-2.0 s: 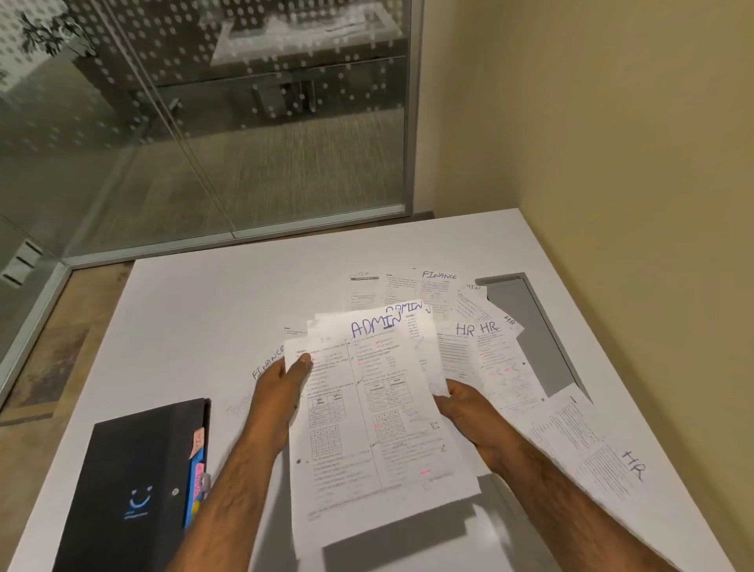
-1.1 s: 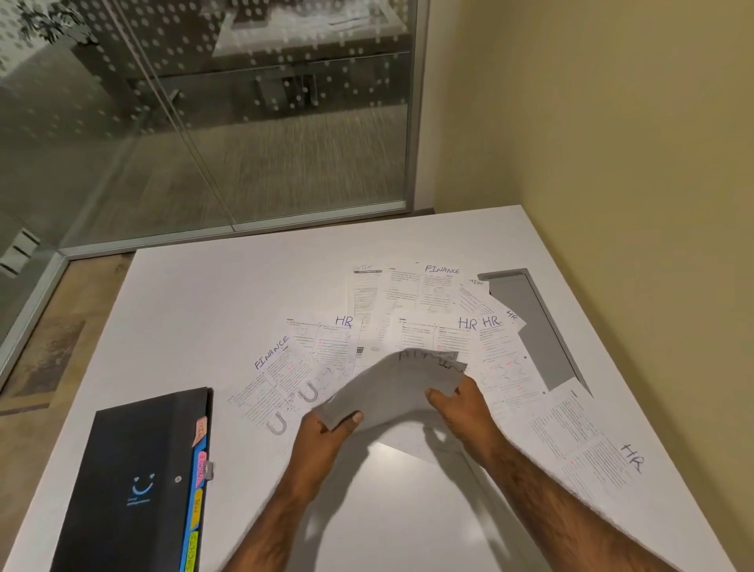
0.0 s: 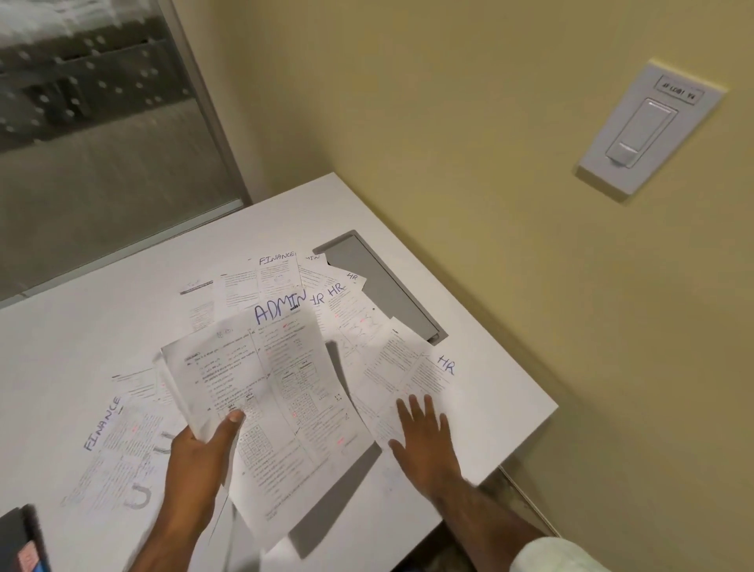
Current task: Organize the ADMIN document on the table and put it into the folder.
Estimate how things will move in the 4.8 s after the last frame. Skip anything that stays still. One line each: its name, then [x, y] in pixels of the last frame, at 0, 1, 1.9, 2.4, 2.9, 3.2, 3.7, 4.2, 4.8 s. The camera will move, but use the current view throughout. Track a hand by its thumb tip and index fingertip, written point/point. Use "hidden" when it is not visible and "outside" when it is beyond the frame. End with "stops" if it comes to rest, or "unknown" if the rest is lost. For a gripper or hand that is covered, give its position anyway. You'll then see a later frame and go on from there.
stack of ADMIN papers: [271, 413] [224, 414] [222, 387] [211, 385] [212, 374] [210, 379] [211, 389] [211, 385] [221, 383]
ADMIN sheet with printed text: [312, 271] [312, 271] [312, 271] [312, 272] [309, 274] [309, 277] [310, 276] [306, 254] [294, 176]
HR papers: [401, 383] [383, 389] stops
HR sheet with zigzag diagrams: [356, 324] [364, 312] [335, 310] stops
left hand: [237, 412]/[233, 402] [187, 414]/[180, 408] [190, 386]/[182, 381] [182, 389]/[165, 397] [184, 377]/[173, 388] [184, 380]/[169, 389] [177, 398]/[166, 400] [175, 394]/[165, 393] [175, 388]/[161, 379]
right hand: [394, 440]/[410, 430] [369, 337]/[389, 316] [315, 313]/[315, 306] [325, 259]/[319, 254] [319, 260]/[321, 257] [307, 268]/[319, 255] [321, 264]/[323, 259] [319, 219]/[318, 227] [329, 88]/[323, 80]

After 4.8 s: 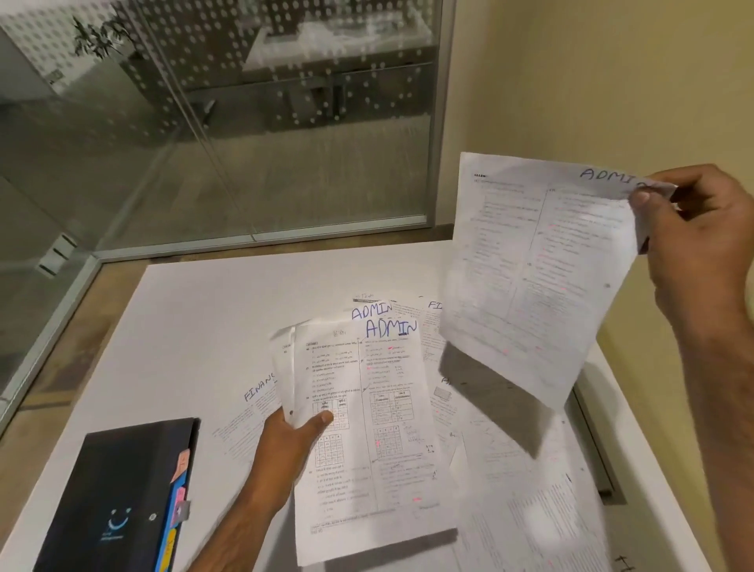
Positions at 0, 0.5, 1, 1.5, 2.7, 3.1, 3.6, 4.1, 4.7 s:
stack of ADMIN papers: [368, 430] [371, 447] [398, 467] [392, 501] [305, 470] [316, 462] [317, 453] [344, 467] [405, 479]
ADMIN sheet with printed text: [542, 271] [421, 438] [407, 471] hidden hidden hidden hidden hidden hidden
ADMIN sheet with two gray pictures: [444, 407] [444, 407] [444, 407] [444, 407] [444, 407] [438, 420] [455, 405] [477, 436] [414, 477]
HR sheet with zigzag diagrams: [501, 436] [501, 436] [501, 436] [501, 436] [533, 432] [545, 421] stops
left hand: [331, 415]/[324, 397] [328, 421]/[333, 408] [350, 442]/[351, 425] [350, 519]/[350, 489] [278, 491]/[274, 474] [288, 478]/[283, 463] [290, 464]/[284, 447] [323, 462]/[326, 444] [351, 478]/[355, 449]
right hand: [646, 193]/[648, 185] [476, 328]/[480, 333] [449, 445]/[436, 434] [441, 520]/[430, 492] [484, 439]/[515, 417] [450, 385]/[473, 383] [506, 383]/[502, 382] [540, 365]/[531, 354] [460, 430]/[452, 411]

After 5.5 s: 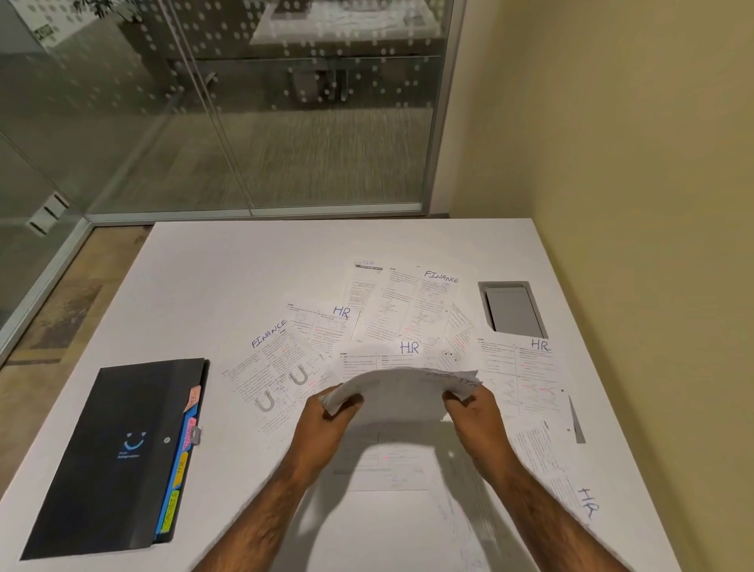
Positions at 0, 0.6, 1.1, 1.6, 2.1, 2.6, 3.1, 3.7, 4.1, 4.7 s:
stack of ADMIN papers: [401, 393] [397, 395] [305, 411] [239, 447] [232, 445] [187, 435] [162, 436] [160, 429] [153, 426] hidden
black folder with colored tabs: [124, 448] [124, 448] [124, 448] [125, 451] [124, 448] [109, 446] [107, 444] [115, 444] [115, 448] [129, 447]
left hand: [361, 399]/[369, 384] [363, 404]/[358, 390] [247, 390]/[255, 389] [177, 457]/[129, 431] [162, 455]/[146, 448] [141, 447]/[137, 429] [142, 443]/[139, 425] [147, 445]/[139, 421] [145, 450]/[139, 425] [165, 453]/[156, 431]
right hand: [446, 397]/[439, 375] [437, 409]/[436, 390] [353, 412]/[358, 420] [288, 450]/[297, 462] [274, 450]/[277, 459] [230, 443]/[228, 454] [200, 437]/[189, 444] [154, 433]/[159, 428] [145, 445]/[143, 445] [200, 438]/[198, 448]

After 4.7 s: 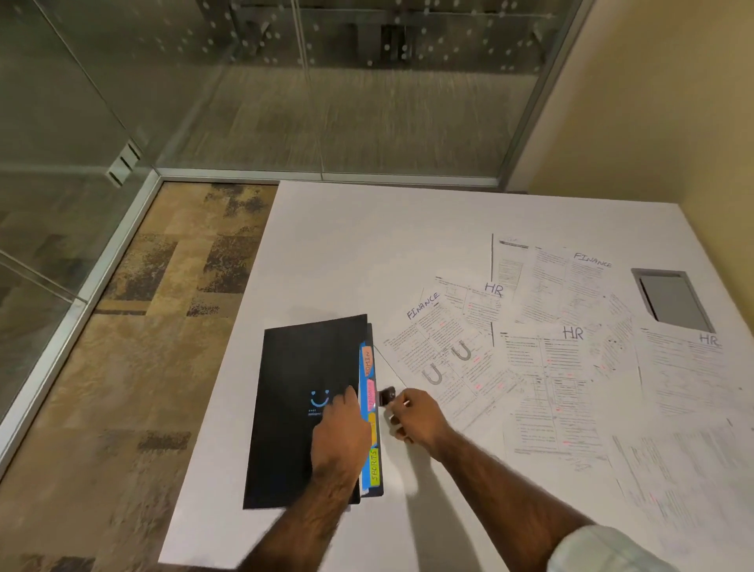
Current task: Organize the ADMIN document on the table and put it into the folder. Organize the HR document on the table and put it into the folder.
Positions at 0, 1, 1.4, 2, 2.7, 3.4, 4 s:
black folder with colored tabs: [311, 407] [360, 374] stops
HR papers: [683, 484] [683, 484] [629, 470] [615, 472] [636, 442] [571, 392] [560, 392]
HR sheet with zigzag diagrams: [686, 375] [686, 375] [686, 375] [686, 375] [686, 375] [672, 393] [652, 382]
left hand: [368, 418]/[352, 395] [572, 472]/[567, 423] [649, 509]/[659, 467] [642, 509]/[655, 472] [700, 427]/[664, 383] [632, 387]/[630, 376] [618, 389]/[620, 379]
right hand: [402, 407]/[402, 416] [624, 458]/[627, 462] [734, 493]/outside [743, 503]/outside outside [723, 452]/outside [717, 441]/outside

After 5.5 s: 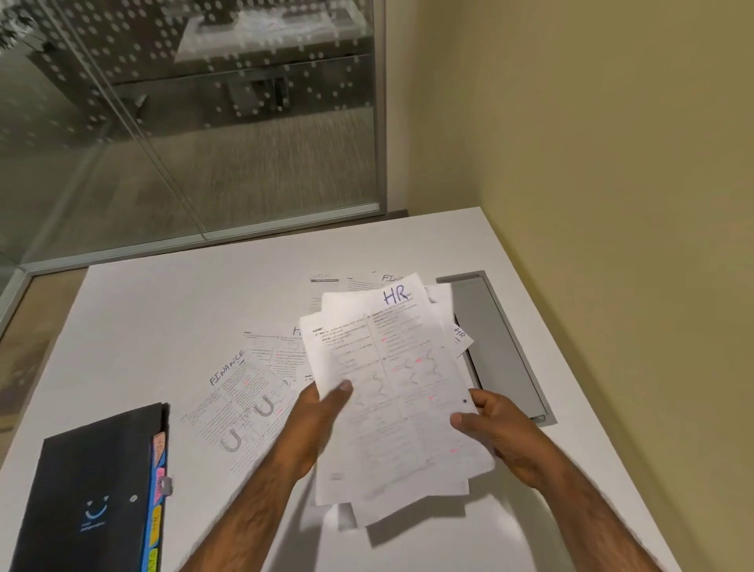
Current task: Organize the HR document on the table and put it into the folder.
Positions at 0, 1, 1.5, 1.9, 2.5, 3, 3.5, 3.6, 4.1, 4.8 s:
HR papers: [389, 399] [489, 437] [507, 398] [423, 408] [390, 424] [397, 426] [420, 429] [416, 424] [404, 379] [350, 377]
HR sheet with tables: hidden [356, 420] [380, 398] [411, 400] [381, 420] hidden hidden hidden hidden hidden
HR sheet with round diagrams: [277, 351] [277, 351] [277, 351] [277, 351] [277, 351] [278, 357] [288, 350] [286, 347] [322, 349] [329, 376]
left hand: [346, 383]/[358, 373] [335, 373]/[342, 352] [371, 342]/[380, 345] [417, 312]/[418, 310] [341, 410]/[351, 400] [308, 378]/[282, 367] [308, 370]/[287, 361] [300, 369]/[293, 366] [328, 319]/[326, 324] [295, 360]/[300, 368]
right hand: [452, 416]/[444, 399] [531, 452]/[523, 437] [546, 420]/[539, 406] [464, 412]/[460, 397] [445, 405]/[423, 409] [442, 438]/[431, 426] [469, 445]/[461, 429] [465, 439]/[455, 425] [444, 388]/[435, 379] [411, 389]/[403, 376]

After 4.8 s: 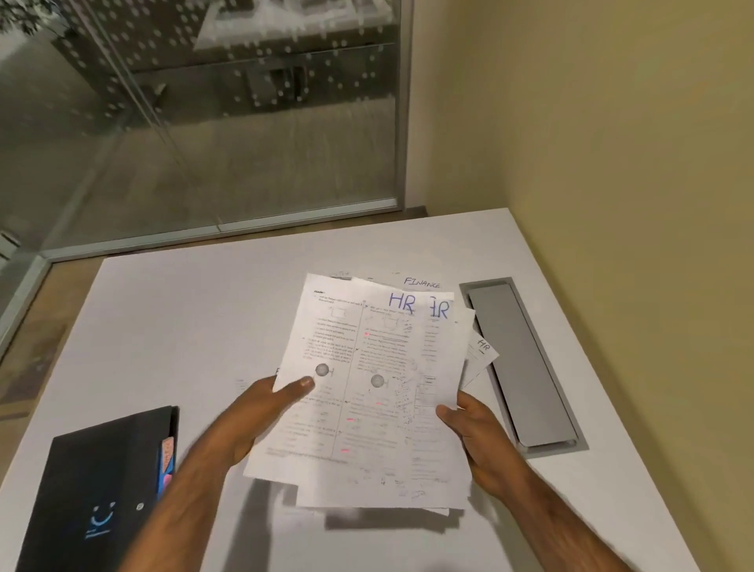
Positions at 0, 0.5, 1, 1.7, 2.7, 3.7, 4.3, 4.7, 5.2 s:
HR papers: [371, 395] [337, 419] [317, 439] [299, 450] [416, 444] [420, 443] [433, 461] [442, 462] [428, 459]
HR sheet with black dot diagrams: [478, 354] [449, 361] [444, 359] [442, 360] [439, 441] hidden hidden hidden hidden
left hand: [313, 376]/[317, 381] [305, 439]/[308, 423] [275, 456]/[278, 445] [273, 466]/[260, 459] [368, 466]/[368, 444] [362, 459]/[372, 447] [376, 481]/[376, 463] [394, 490]/[394, 479] [371, 477]/[371, 475]
right hand: [437, 411]/[428, 396] [448, 374]/[470, 368] [433, 388]/[465, 354] [433, 388]/[462, 358] [488, 444]/[482, 434] [454, 448]/[460, 426] [476, 461]/[470, 441] [479, 477]/[478, 456] [459, 485]/[455, 471]

